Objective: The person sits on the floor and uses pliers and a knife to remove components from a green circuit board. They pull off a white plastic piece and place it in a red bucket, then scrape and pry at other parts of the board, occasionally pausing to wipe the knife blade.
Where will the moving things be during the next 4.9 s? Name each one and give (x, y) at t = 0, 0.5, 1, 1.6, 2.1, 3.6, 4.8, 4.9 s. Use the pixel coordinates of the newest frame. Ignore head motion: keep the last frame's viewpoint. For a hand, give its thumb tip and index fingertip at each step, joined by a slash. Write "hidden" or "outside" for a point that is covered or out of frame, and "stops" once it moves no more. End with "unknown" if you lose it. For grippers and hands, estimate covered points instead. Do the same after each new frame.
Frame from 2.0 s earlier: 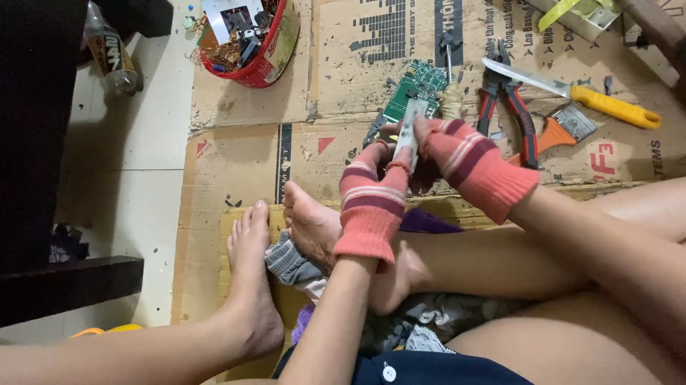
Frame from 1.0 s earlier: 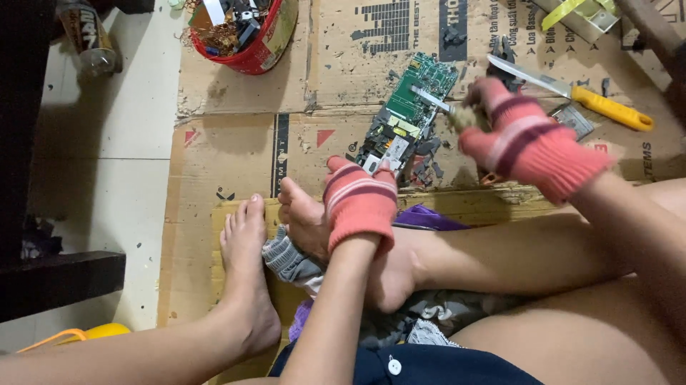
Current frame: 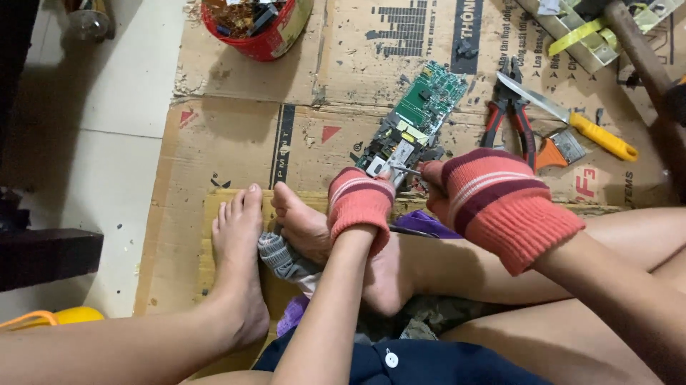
screwdriver with wrapped handle: (420, 174) (404, 156) (410, 150) (414, 157) (406, 156) (416, 166) hidden hidden
left hand: (384, 152)/(349, 163) (383, 152)/(355, 166) (383, 147)/(356, 160) (382, 145)/(358, 157) (384, 144)/(363, 154) (392, 151)/(378, 153) (389, 145)/(381, 142) (393, 142)/(384, 140)
right hand: (427, 200)/(425, 188) (415, 168)/(412, 166) (437, 164)/(434, 173) (435, 178)/(450, 168) (420, 171)/(441, 170) (432, 186)/(438, 179) (420, 193)/(436, 202) (402, 201)/(412, 208)

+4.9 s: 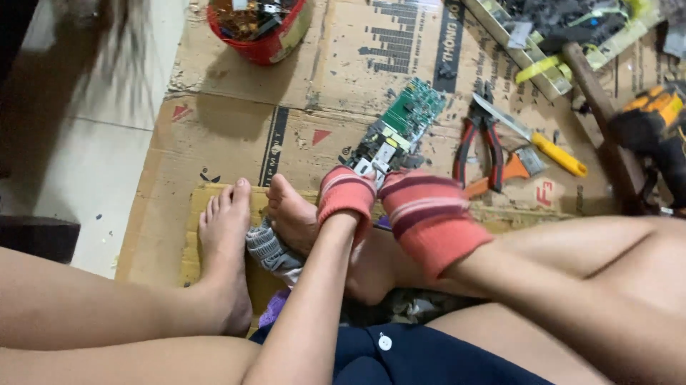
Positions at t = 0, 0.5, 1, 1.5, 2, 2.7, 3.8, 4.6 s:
flat silvery-white strip: (382, 160) (384, 157) (383, 163) (432, 151) (445, 151) (446, 153) outside hidden
screwdriver with wrapped handle: hidden (424, 162) (431, 162) (485, 140) (496, 132) (491, 132) hidden hidden
left hand: (381, 146)/(372, 144) (387, 146)/(380, 141) (378, 148)/(374, 141) (407, 185)/(404, 174) (414, 188)/(412, 175) (415, 188)/(416, 173) (307, 102)/(304, 99) (276, 100)/(278, 101)
right hand: (388, 200)/(396, 208) (419, 164)/(418, 155) (438, 183)/(428, 162) (510, 146)/(497, 137) (473, 145)/(459, 161) (476, 153)/(462, 159) outside outside

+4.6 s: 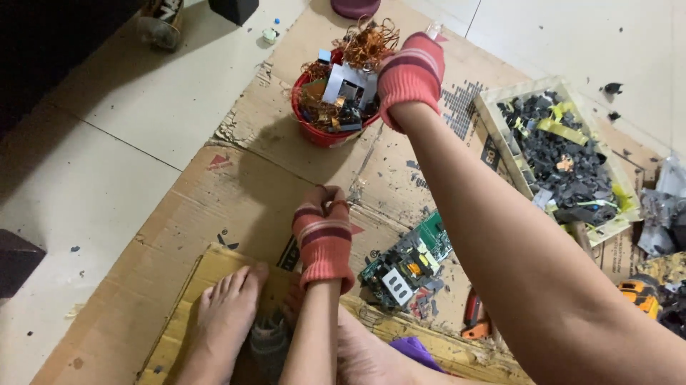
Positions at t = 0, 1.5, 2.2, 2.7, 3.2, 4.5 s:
green circuit board: (408, 262) (408, 262) (441, 233) (432, 231) (435, 230) (428, 263)
screwdriver with wrapped handle: hidden (510, 264) (509, 271) (509, 279) (546, 278) (486, 277)
left hand: (343, 188)/(341, 187) (399, 205)/(396, 205) (443, 281)/(405, 246) (432, 278)/(397, 234) (420, 264)/(402, 218) (417, 231)/(407, 236)
right hand: (391, 79)/(409, 83) (518, 266)/(520, 266) (501, 282)/(525, 287) (501, 281)/(512, 285) (544, 290)/(539, 281) (496, 291)/(486, 276)

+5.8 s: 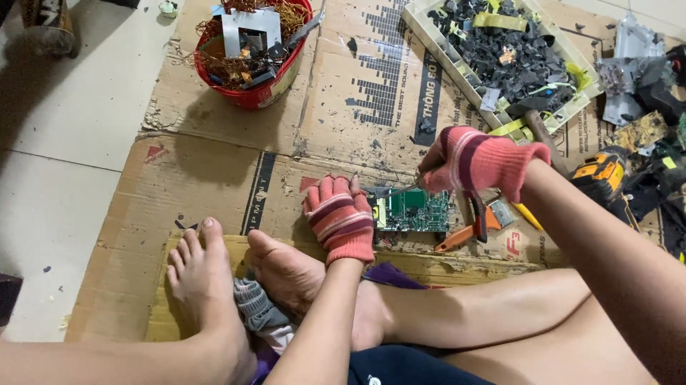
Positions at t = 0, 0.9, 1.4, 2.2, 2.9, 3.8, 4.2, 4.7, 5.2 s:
green circuit board: (386, 210) (380, 209) (378, 209) (387, 207) (391, 200) (383, 207) (388, 202) (383, 201) (384, 196)
screwdriver with wrapped handle: (418, 185) (419, 197) (404, 197) (397, 202) (391, 213) hidden hidden hidden hidden
left hand: (355, 175)/(349, 188) (354, 177)/(348, 192) (359, 175)/(352, 188) (360, 195)/(341, 176) (348, 196)/(338, 177) (350, 193)/(335, 178) (344, 187)/(312, 171) (340, 184)/(308, 171) (334, 184)/(309, 173)
right hand: (433, 188)/(421, 171) (422, 204)/(425, 194) (417, 210)/(409, 203) (409, 214)/(423, 213) (400, 235)/(402, 223) (414, 207)/(414, 201) (405, 203)/(417, 211) (399, 218)/(407, 223) (384, 225)/(390, 223)

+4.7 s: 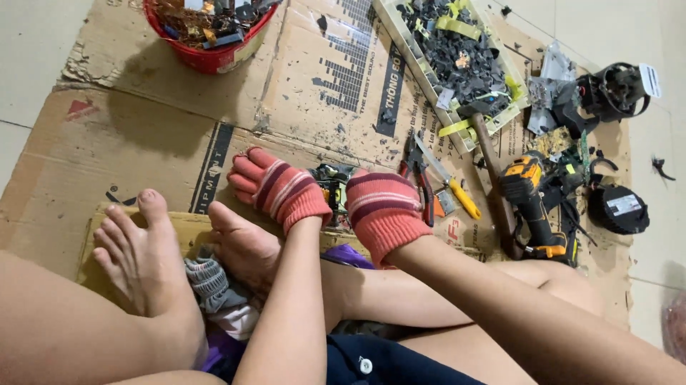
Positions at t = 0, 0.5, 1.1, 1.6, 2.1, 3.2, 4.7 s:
green circuit board: (334, 192) (337, 187) (338, 189) (342, 195) (343, 197) (341, 194) (314, 85)
screwdriver with wrapped handle: hidden hidden (362, 182) (367, 180) hidden (365, 204) (441, 83)
left hand: (290, 171)/(256, 154) (284, 171)/(257, 156) (272, 163)/(261, 157) (289, 173)/(262, 160) (291, 175)/(263, 159) (274, 165)/(261, 162) (342, 75)/(312, 98)
right hand: (356, 210)/(362, 215) (342, 217)/(346, 215) (343, 217)/(346, 209) (376, 191)/(376, 180) (370, 183)/(385, 193) (363, 214)/(376, 203) (368, 88)/(383, 74)

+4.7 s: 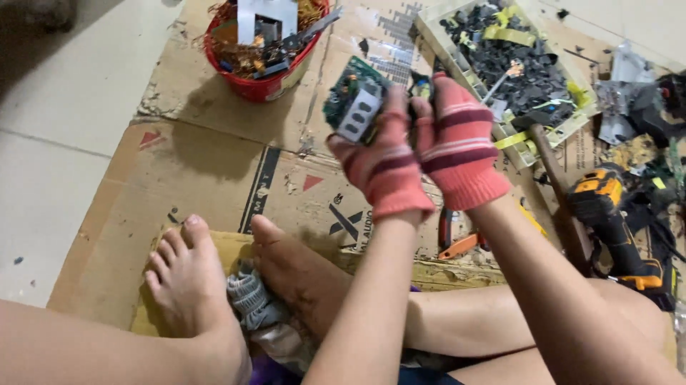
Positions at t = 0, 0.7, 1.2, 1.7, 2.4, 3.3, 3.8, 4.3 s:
green circuit board: (358, 102) (373, 80) (349, 93) (342, 92) (375, 102) (420, 112) (421, 93) (380, 101)
left hand: (387, 89)/(356, 114) (405, 99)/(385, 86) (387, 101)/(366, 104) (373, 101)/(358, 98) (406, 117)/(380, 124) (438, 131)/(415, 124) (431, 133)/(410, 125) (436, 135)/(416, 125)
right hand: (413, 100)/(429, 84) (431, 104)/(430, 102) (405, 99)/(406, 104) (392, 65)/(390, 118) (438, 93)/(413, 130) (433, 98)/(421, 106) (446, 101)/(427, 98) (416, 138)/(422, 123)

